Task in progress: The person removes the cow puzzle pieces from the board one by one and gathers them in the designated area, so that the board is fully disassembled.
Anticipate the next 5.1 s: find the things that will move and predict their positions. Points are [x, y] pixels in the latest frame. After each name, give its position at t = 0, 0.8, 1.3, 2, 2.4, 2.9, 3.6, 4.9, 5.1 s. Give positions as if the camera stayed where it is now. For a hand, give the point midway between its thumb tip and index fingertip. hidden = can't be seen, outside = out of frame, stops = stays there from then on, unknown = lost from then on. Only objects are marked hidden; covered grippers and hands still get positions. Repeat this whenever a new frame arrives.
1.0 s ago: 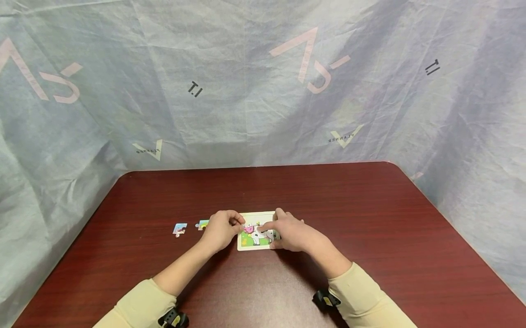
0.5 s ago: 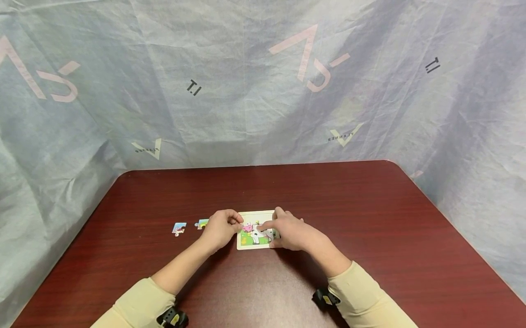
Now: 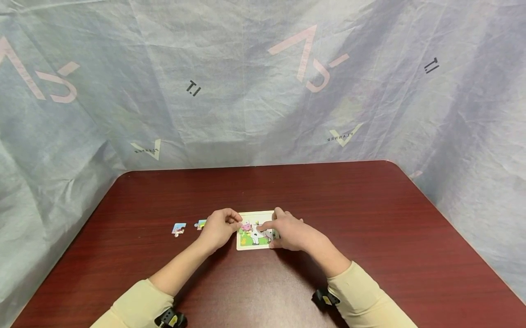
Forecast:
pink cow-snout puzzle piece: [247, 228] [227, 230] [214, 232] [199, 235] [191, 237] [178, 241] [175, 244] hidden hidden
left hand: [244, 224] [225, 225] [212, 227] [197, 230] [189, 232] [177, 236] [173, 238] [208, 228] [215, 228]

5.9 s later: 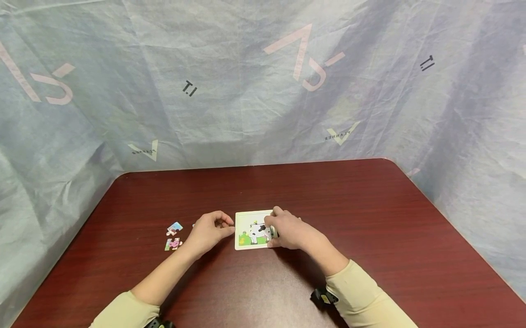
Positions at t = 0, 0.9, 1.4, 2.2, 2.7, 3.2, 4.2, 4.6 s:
left hand: [235, 228] [253, 228] [256, 229] [256, 229] [256, 229] [255, 228] [254, 223] [251, 223]

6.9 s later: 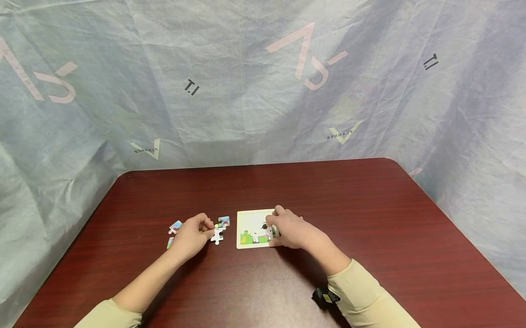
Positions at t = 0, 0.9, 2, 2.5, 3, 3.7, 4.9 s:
white cow-body puzzle piece: [217, 235] [209, 237] [202, 241] stops
left hand: [216, 231] [208, 234] [202, 236] [201, 236] [210, 232] [238, 231] [267, 227]

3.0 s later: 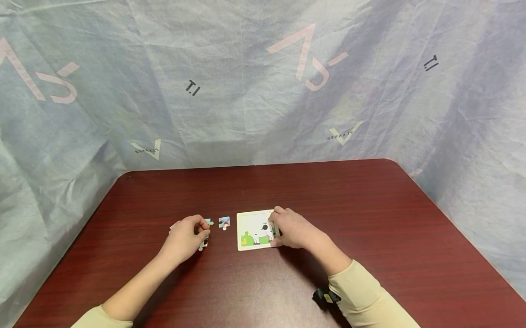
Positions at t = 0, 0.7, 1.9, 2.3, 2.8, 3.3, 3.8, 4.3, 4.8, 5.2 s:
black-spotted cow-rear puzzle piece: [267, 228] [267, 228] [268, 227] [269, 228] [268, 227] [268, 226] [268, 227] [264, 226] [254, 227] [245, 228]
left hand: [210, 232] [239, 232] [268, 228] [268, 228] [268, 228] [268, 226] [268, 224] [265, 222] [252, 223] [243, 225]

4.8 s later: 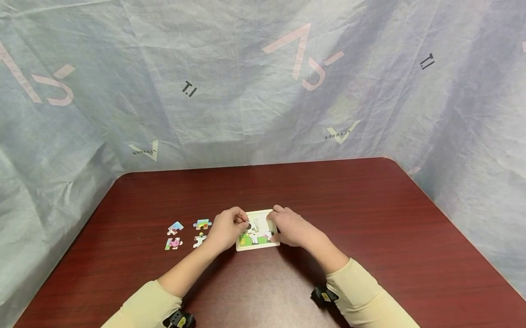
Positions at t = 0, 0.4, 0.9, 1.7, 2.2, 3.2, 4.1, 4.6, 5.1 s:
black-spotted cow-rear puzzle piece: [251, 227] [242, 228] [234, 231] [224, 236] [224, 239] hidden hidden hidden hidden
left hand: [250, 223] [241, 225] [231, 228] [222, 233] [221, 235] [240, 237] [249, 240] stops

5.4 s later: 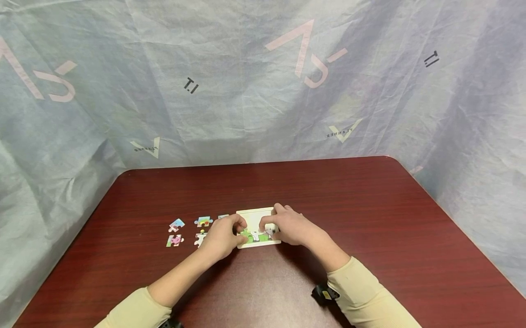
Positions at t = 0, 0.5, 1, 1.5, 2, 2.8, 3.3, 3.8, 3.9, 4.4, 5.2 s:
green and yellow corner puzzle piece: [246, 237] [246, 237] [244, 236] [233, 237] [220, 239] [198, 244] [187, 251] [176, 255] [174, 256] [169, 258] [169, 261]
left hand: [249, 235] [248, 231] [245, 228] [235, 229] [221, 230] [200, 237] [189, 243] [179, 247] [178, 247] [172, 250] [175, 250]

